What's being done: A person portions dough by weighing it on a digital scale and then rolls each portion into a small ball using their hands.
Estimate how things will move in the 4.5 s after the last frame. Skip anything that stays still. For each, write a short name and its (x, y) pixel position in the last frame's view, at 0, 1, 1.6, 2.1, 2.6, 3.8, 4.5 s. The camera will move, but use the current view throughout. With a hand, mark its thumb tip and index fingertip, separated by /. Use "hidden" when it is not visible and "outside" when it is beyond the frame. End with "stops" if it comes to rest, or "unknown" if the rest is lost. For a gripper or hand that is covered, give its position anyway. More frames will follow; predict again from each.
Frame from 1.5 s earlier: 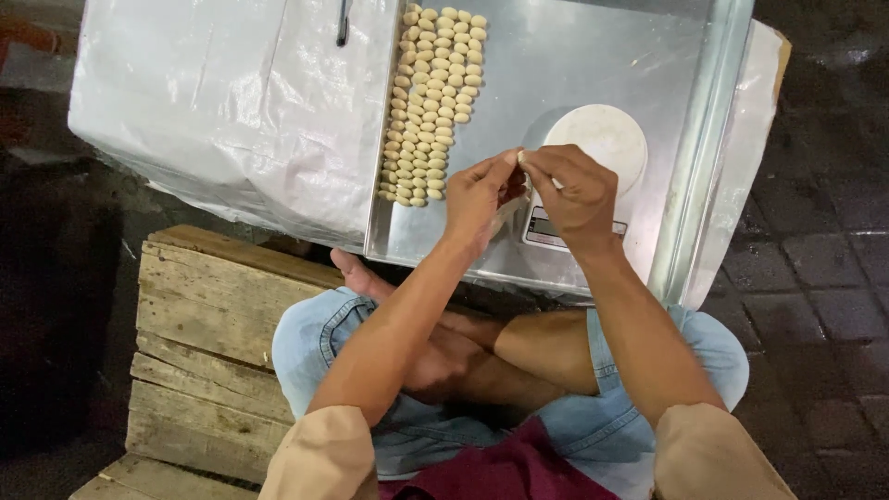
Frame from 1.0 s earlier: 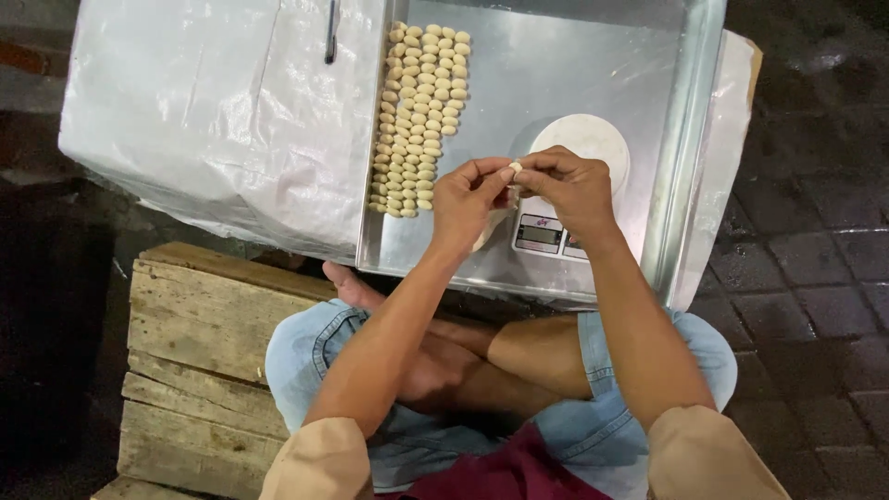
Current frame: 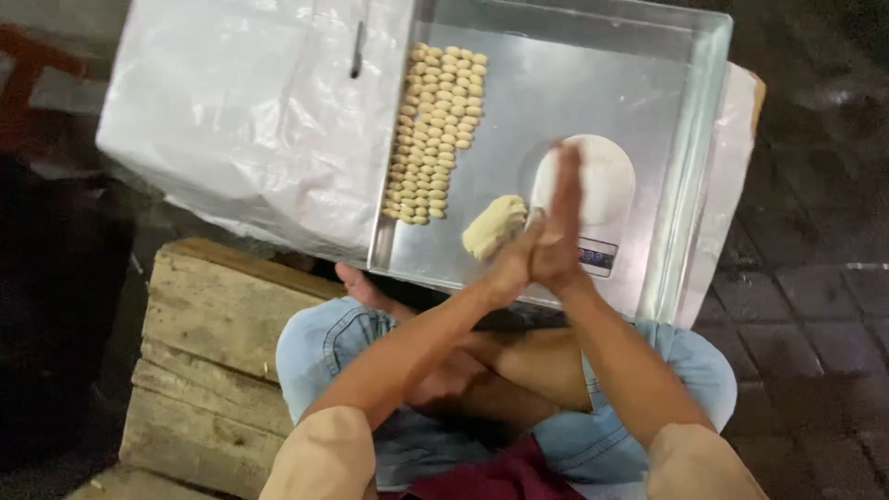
left hand: (560, 216)/(563, 225) (517, 418)/(539, 381) outside/(593, 467) (548, 406)/(597, 385) (497, 252)/(585, 251) (498, 261)/(566, 279) (503, 252)/(517, 234)
right hand: (552, 222)/(558, 152) (593, 367)/(602, 382) outside outside/(604, 479) (509, 323)/(569, 254) (530, 296)/(572, 238) (652, 277)/(699, 252)

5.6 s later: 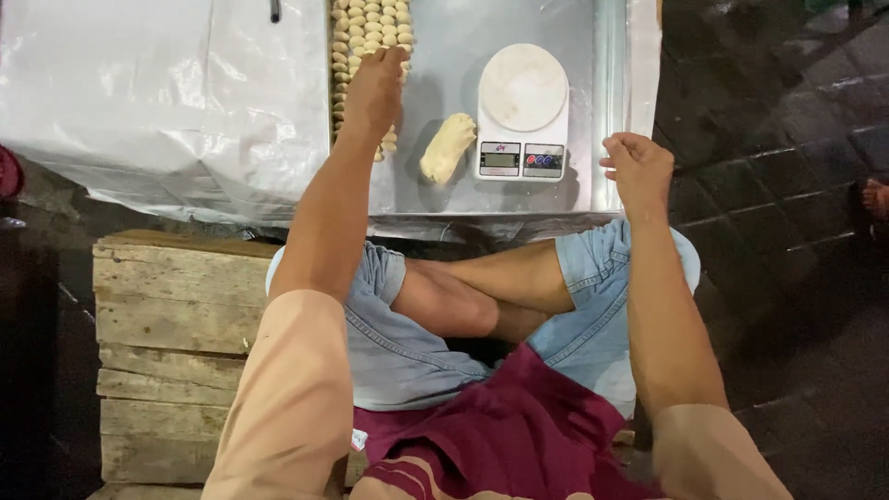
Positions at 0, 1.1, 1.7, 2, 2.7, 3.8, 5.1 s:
large dough log: (447, 149) (466, 137) (449, 146) (447, 133) (443, 136) (490, 148) (491, 127)
left hand: (381, 87)/(403, 56) (461, 152)/(448, 129) (483, 157)/(457, 129) (487, 131)/(452, 128) (467, 142)/(454, 114) (530, 122)/(511, 127) (510, 107)/(495, 99)
right hand: (609, 140)/(607, 140) (597, 146)/(597, 143) (570, 154)/(587, 142) (570, 151)/(581, 141) (571, 154)/(576, 143) (477, 179)/(474, 154) (469, 172)/(474, 168)

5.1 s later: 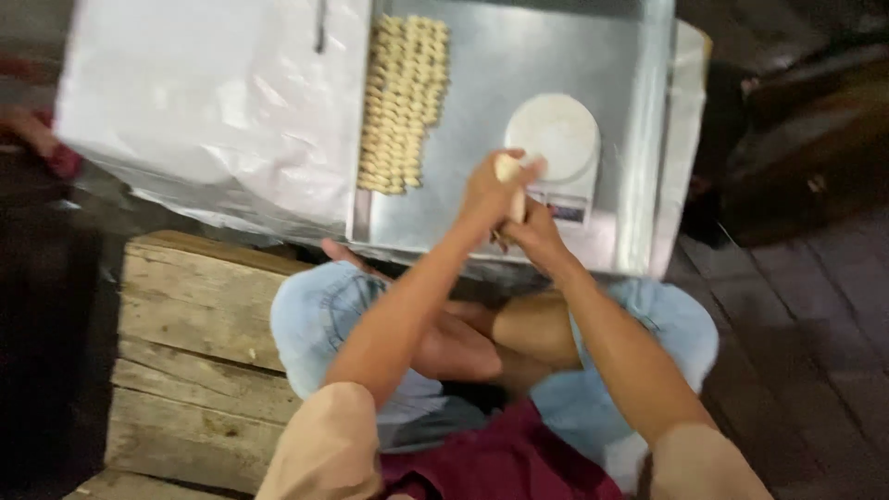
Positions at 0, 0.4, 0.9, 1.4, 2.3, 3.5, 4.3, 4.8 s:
large dough log: (513, 187) (503, 183) (500, 200) (505, 193) (518, 175) hidden (494, 225) (492, 216)
small dough piece: hidden hidden hidden hidden hidden (507, 183) (560, 158) (555, 148)
left hand: (537, 166)/(524, 154) (542, 175)/(511, 161) (498, 203)/(503, 181) (491, 210)/(495, 179) (493, 207)/(493, 175) (493, 195)/(493, 179) (503, 182)/(475, 155) (509, 171)/(503, 145)
right hand: (489, 222)/(495, 216) (496, 217)/(506, 190) (519, 189)/(526, 170) (505, 187)/(511, 171) (512, 179)/(502, 171) (513, 173)/(504, 171) (550, 161)/(555, 149) (556, 155)/(561, 143)

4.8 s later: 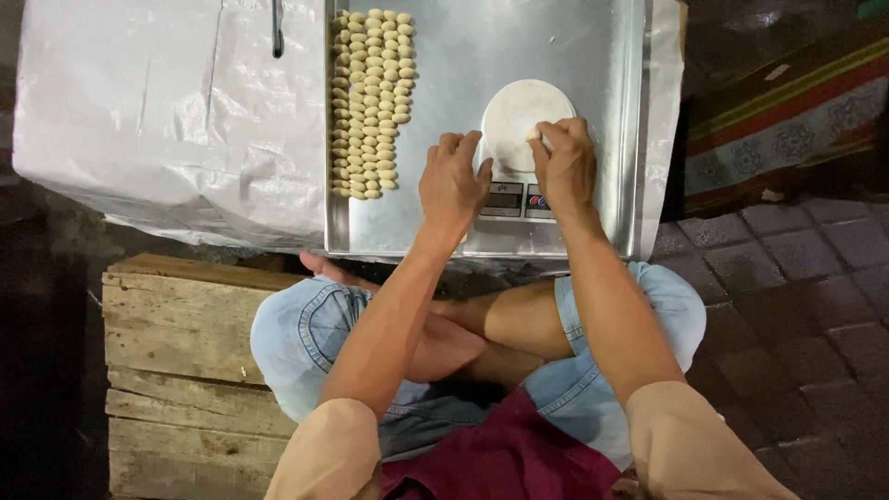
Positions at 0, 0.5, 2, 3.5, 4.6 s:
small dough piece: (533, 133) (497, 148) (498, 145) hidden hidden
left hand: (486, 163)/(478, 136) (488, 147)/(491, 144) (496, 140)/(502, 158) (495, 144)/(539, 153) (493, 157)/(511, 138)
right hand: (535, 140)/(539, 127) (499, 153)/(501, 141) (492, 154)/(501, 143) (494, 206)/(509, 125) (523, 168)/(548, 100)

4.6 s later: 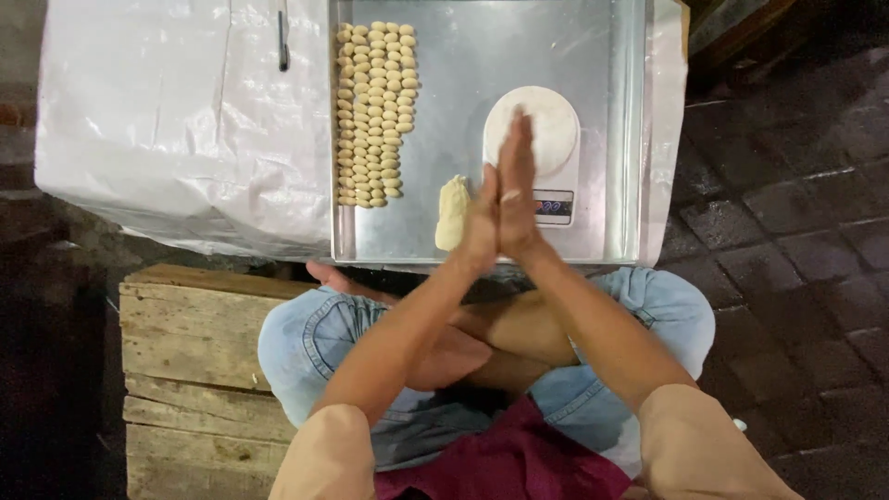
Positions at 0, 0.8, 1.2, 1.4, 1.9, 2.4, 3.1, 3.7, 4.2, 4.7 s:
large dough log: (451, 214) (451, 214) (451, 214) (451, 214) (451, 214) (451, 214) (451, 214) (482, 192) (484, 193) (483, 206)
left hand: (492, 169)/(510, 149) (493, 167)/(525, 180) (482, 186)/(480, 178) (429, 182)/(434, 169) (403, 140)/(416, 125) (400, 143)/(414, 132) (455, 214)/(416, 191) (482, 223)/(460, 197) (484, 222)/(470, 195) (480, 220)/(470, 200)
right hand: (521, 179)/(545, 112) (522, 162)/(541, 107) (547, 145)/(558, 110) (548, 169)/(547, 149) (546, 138)/(541, 134) (541, 140)/(538, 139) (523, 156)/(519, 149) (485, 194)/(483, 176) (485, 199)/(484, 186) (488, 199)/(489, 190)

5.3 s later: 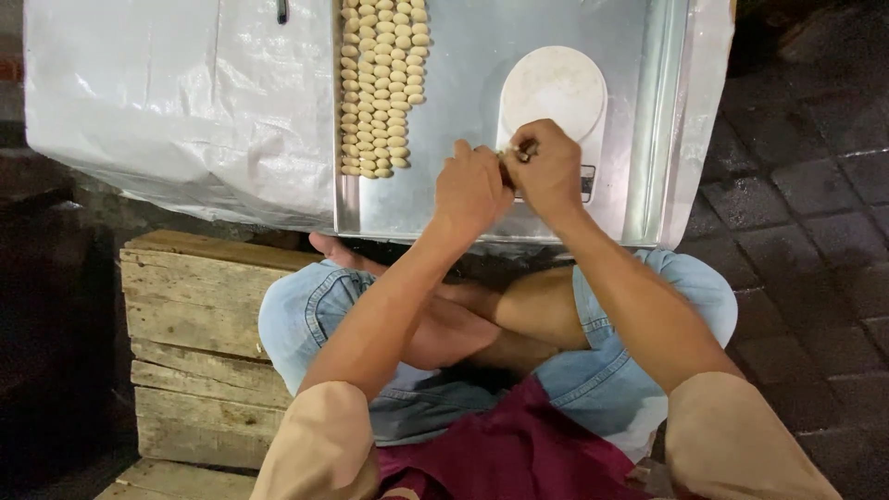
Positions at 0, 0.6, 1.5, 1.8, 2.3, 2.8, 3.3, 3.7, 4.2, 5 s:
small dough piece: (522, 156) (560, 117) (551, 114) (551, 115) (557, 116) (524, 121) (523, 123) (526, 126) (522, 120) (520, 132)
left hand: (500, 190)/(483, 175) (473, 180)/(452, 182) (493, 148)/(462, 141) (495, 149)/(466, 141) (501, 157)/(477, 148) (515, 127)/(511, 115) (522, 126)/(519, 126) (521, 130)/(524, 111) (520, 126)/(517, 111) (513, 119)/(517, 134)
right hand: (512, 150)/(515, 146) (556, 116)/(556, 110) (562, 108)/(569, 108) (588, 93)/(609, 85) (546, 137)/(552, 103) (526, 130)/(527, 115) (520, 131)/(525, 118) (532, 120)/(531, 120) (524, 134)/(529, 115) (523, 137)/(525, 121)

